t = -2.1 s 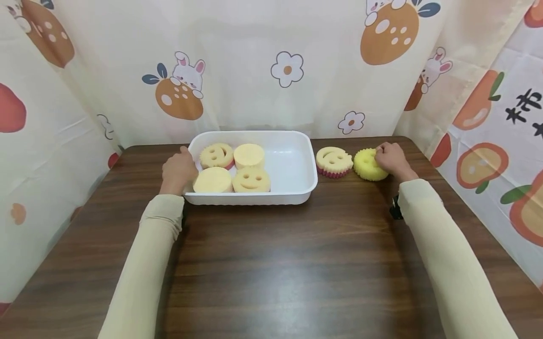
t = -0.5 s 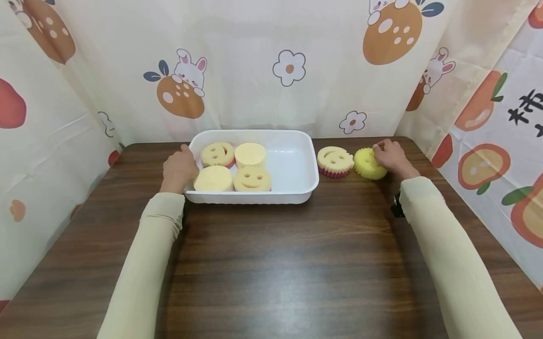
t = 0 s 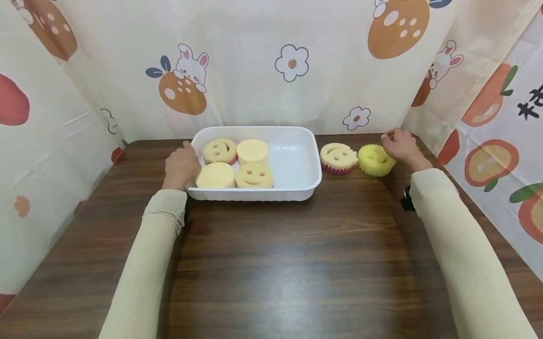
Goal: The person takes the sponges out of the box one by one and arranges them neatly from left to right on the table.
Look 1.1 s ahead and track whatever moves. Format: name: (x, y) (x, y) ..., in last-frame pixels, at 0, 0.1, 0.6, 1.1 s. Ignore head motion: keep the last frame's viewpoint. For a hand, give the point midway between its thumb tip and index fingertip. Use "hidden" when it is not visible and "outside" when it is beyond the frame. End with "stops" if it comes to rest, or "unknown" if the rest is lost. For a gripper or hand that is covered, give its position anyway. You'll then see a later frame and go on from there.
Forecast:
right hand: (388, 133) (389, 131) (383, 128) (369, 119)

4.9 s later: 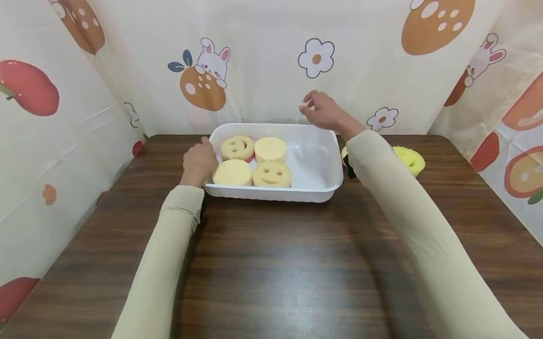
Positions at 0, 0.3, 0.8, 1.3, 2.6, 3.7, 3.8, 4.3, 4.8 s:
right hand: (303, 103) (298, 104) (291, 107) (281, 112) (271, 131) (269, 142) stops

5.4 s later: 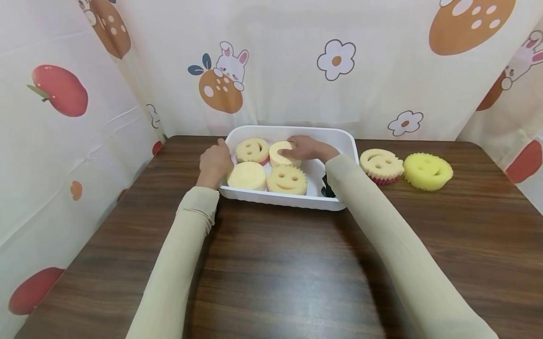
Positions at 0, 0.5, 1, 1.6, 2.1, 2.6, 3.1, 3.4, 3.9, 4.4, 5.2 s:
plain pale yellow round sponge: (284, 154) (284, 154) (284, 154) (285, 154) (286, 153) (289, 152) (297, 151) (300, 150) (301, 144) (306, 138) (334, 129)
right hand: (283, 150) (283, 149) (282, 149) (283, 147) (285, 145) (293, 139) (302, 137) (305, 134) (308, 126) (315, 119) (344, 108)

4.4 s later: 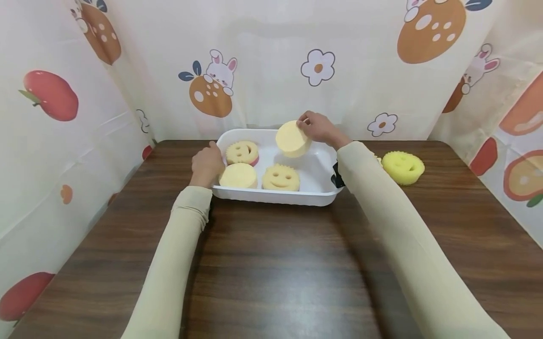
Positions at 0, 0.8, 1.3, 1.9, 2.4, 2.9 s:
plain pale yellow round sponge: (293, 139) (317, 130) (332, 133) (351, 134) (366, 137) (381, 140)
right hand: (300, 121) (326, 112) (340, 113) (363, 114) (379, 119) (397, 120)

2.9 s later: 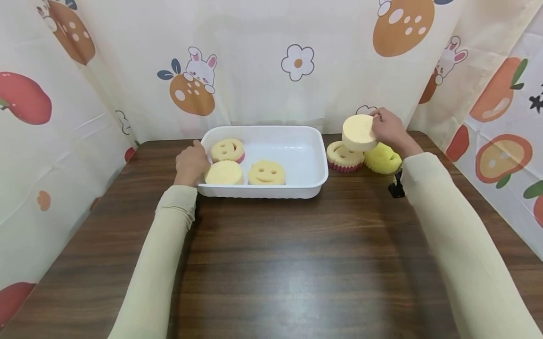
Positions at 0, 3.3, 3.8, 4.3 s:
plain pale yellow round sponge: (361, 133) hidden hidden (420, 158)

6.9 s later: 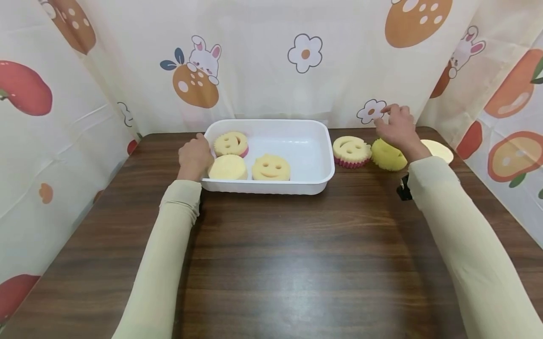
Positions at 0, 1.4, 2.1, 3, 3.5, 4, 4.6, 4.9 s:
right hand: (384, 111) (333, 93) (307, 94) (285, 96) (276, 102) (266, 125) (262, 139) (261, 144)

